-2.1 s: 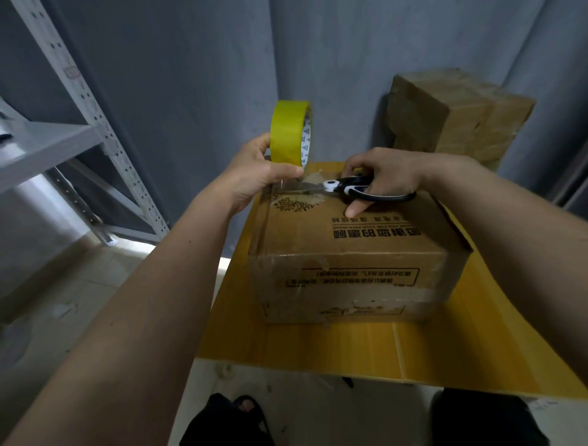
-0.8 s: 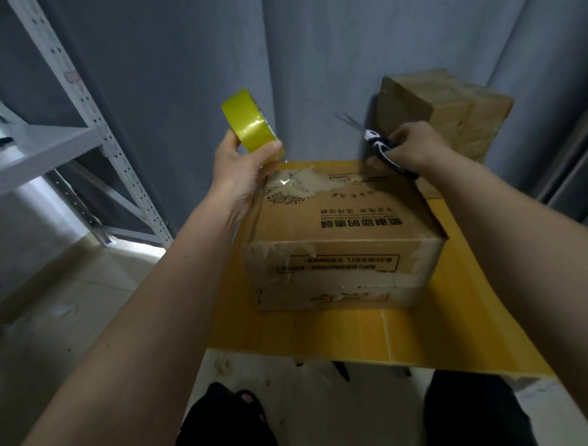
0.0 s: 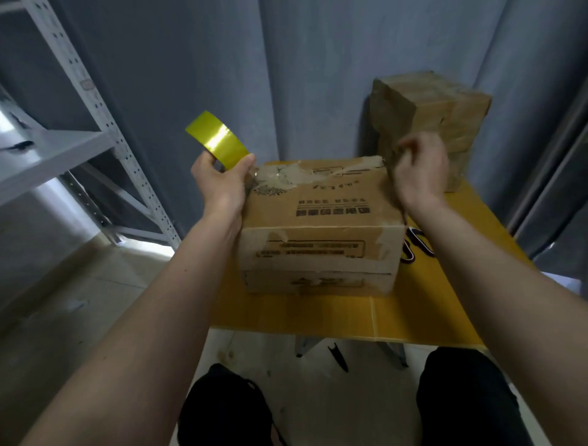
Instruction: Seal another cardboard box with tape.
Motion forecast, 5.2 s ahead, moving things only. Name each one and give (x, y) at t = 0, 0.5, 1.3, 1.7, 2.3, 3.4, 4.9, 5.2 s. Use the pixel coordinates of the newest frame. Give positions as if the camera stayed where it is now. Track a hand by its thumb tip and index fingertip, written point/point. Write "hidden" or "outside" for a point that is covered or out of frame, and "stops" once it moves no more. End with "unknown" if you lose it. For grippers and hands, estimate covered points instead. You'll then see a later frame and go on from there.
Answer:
yellow tape roll: (219, 142) (216, 151) (201, 178) (197, 192) (186, 207) (266, 137) (273, 144) (267, 137)
printed cardboard box: (322, 225) (314, 228) (318, 227) (311, 192) (306, 224) stops
left hand: (253, 157)/(238, 155) (251, 167)/(236, 165) (228, 167)/(210, 175) (223, 177)/(218, 178) (217, 193)/(214, 199) (259, 184)/(263, 144) (192, 167)/(199, 169) (193, 163)/(197, 170)
right hand: (411, 151)/(404, 142) (248, 195)/(260, 176) (358, 174)/(371, 172) (402, 106)/(392, 141) (347, 159)/(361, 144) (260, 133)/(260, 122) (286, 120)/(293, 118) (275, 113)/(277, 105)

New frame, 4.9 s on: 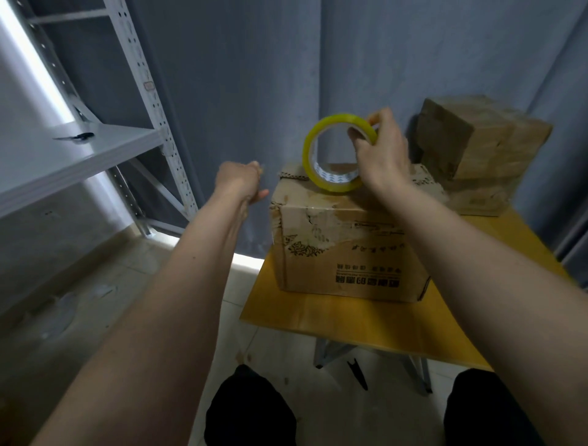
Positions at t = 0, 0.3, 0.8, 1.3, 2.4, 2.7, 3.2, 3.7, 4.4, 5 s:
yellow tape roll: (339, 154) (332, 146) (320, 154) (322, 156) (330, 153) (358, 152) (356, 153) (382, 152) (382, 154) (393, 155)
printed cardboard box: (354, 235) (354, 235) (354, 235) (354, 235) (359, 233) (362, 233) (363, 233) (369, 233) stops
left hand: (257, 168)/(263, 171) (256, 165)/(256, 172) (260, 185)/(264, 191) (280, 204)/(274, 209) (332, 189)/(281, 135) (332, 184)/(296, 155) (343, 191)/(300, 159) (345, 191)/(309, 162) (345, 192)/(328, 173) (396, 202)/(350, 172)
right hand: (355, 132)/(362, 130) (344, 124)/(347, 117) (338, 133)/(327, 108) (337, 144)/(328, 115) (346, 158)/(340, 151) (369, 139)/(379, 140) (368, 158)/(372, 156) (388, 155)/(394, 151) (404, 153)/(402, 153) (405, 149)/(411, 159)

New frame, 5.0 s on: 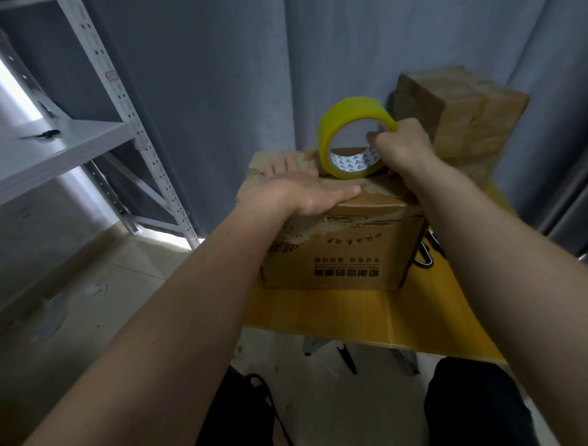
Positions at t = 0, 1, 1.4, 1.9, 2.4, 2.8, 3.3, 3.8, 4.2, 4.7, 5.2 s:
yellow tape roll: (356, 138) (382, 137) (399, 134) (400, 134) (424, 131) (433, 130) (426, 131) (446, 143) (445, 172) (444, 174) (400, 38)
printed cardboard box: (336, 222) (334, 222) (334, 221) (334, 220) (333, 219) (331, 218) (331, 217) (330, 215) (329, 214) (334, 218) (348, 192)
left hand: (357, 189)/(314, 159) (383, 187)/(339, 159) (382, 190)/(338, 162) (403, 188)/(358, 166) (431, 196)/(357, 161) (427, 195)/(362, 160) (448, 196)/(380, 158) (443, 193)/(396, 152) (436, 192)/(403, 155) (301, 167)/(251, 163) (258, 185)/(266, 210)
right hand: (368, 130)/(376, 141) (393, 132)/(394, 138) (419, 134)/(418, 133) (395, 144)/(409, 149) (430, 133)/(425, 136) (433, 138)/(436, 141) (429, 134)/(428, 139) (441, 154)/(440, 156) (427, 184)/(416, 191) (408, 184)/(387, 194) (380, 76)/(381, 84)

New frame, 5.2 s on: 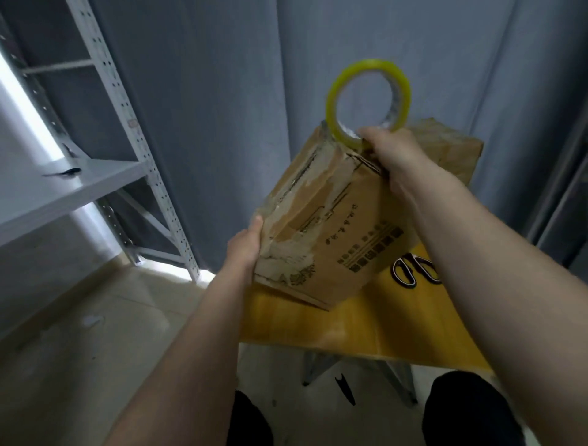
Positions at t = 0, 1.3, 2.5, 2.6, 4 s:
yellow tape roll: (368, 105) (276, 147) (303, 143) (302, 144) (332, 139)
printed cardboard box: (335, 219) (311, 238) (317, 238) stops
left hand: (260, 214)/(266, 236) (273, 188)/(255, 166) (314, 179)/(291, 168) (315, 181)/(294, 169) (346, 183)/(313, 169)
right hand: (355, 131)/(358, 136) (299, 153)/(298, 156) (305, 158)/(327, 159) (310, 151)/(326, 156) (342, 147)/(348, 152)

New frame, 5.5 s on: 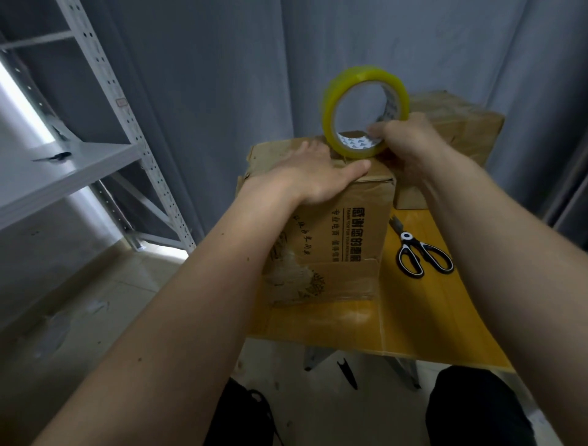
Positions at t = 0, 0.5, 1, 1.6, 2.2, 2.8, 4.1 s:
yellow tape roll: (365, 112) (381, 103) (395, 109) (390, 109) (414, 150) (402, 147) (248, 168)
printed cardboard box: (319, 223) (319, 221) (317, 221) (318, 221) (318, 219) (309, 219) (331, 232)
left hand: (368, 163)/(328, 139) (364, 163)/(324, 136) (347, 153)/(333, 143) (397, 161)/(348, 142) (395, 163)/(360, 143) (281, 156)/(251, 163) (268, 211)/(263, 195)
right hand: (364, 132)/(371, 130) (387, 97)/(389, 106) (397, 114)/(400, 122) (398, 117)/(396, 119) (394, 164)/(381, 170) (366, 161)/(352, 177) (264, 170)/(281, 170)

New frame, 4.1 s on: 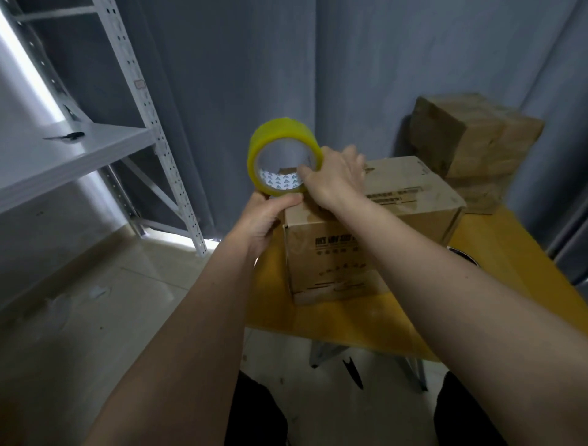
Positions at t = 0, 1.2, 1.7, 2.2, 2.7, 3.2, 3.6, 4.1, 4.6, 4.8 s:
yellow tape roll: (285, 158) (348, 153) (349, 154) (335, 154) (340, 152) (373, 150) (360, 151) (376, 149) (403, 147) (398, 147)
left hand: (304, 204)/(295, 188) (302, 198)/(299, 182) (300, 199)/(287, 169) (351, 202)/(315, 176) (348, 203)/(315, 172) (355, 203)/(311, 175) (385, 203)/(334, 178) (383, 204)/(331, 174) (391, 203)/(350, 171) (403, 203)/(356, 174)
right hand: (303, 161)/(317, 163) (351, 154)/(361, 157) (360, 154)/(360, 159) (338, 163)/(355, 171) (358, 153)/(363, 160) (389, 147)/(394, 152) (365, 158)/(386, 167) (392, 146)/(399, 150) (414, 145)/(418, 147) (410, 134)/(416, 143)

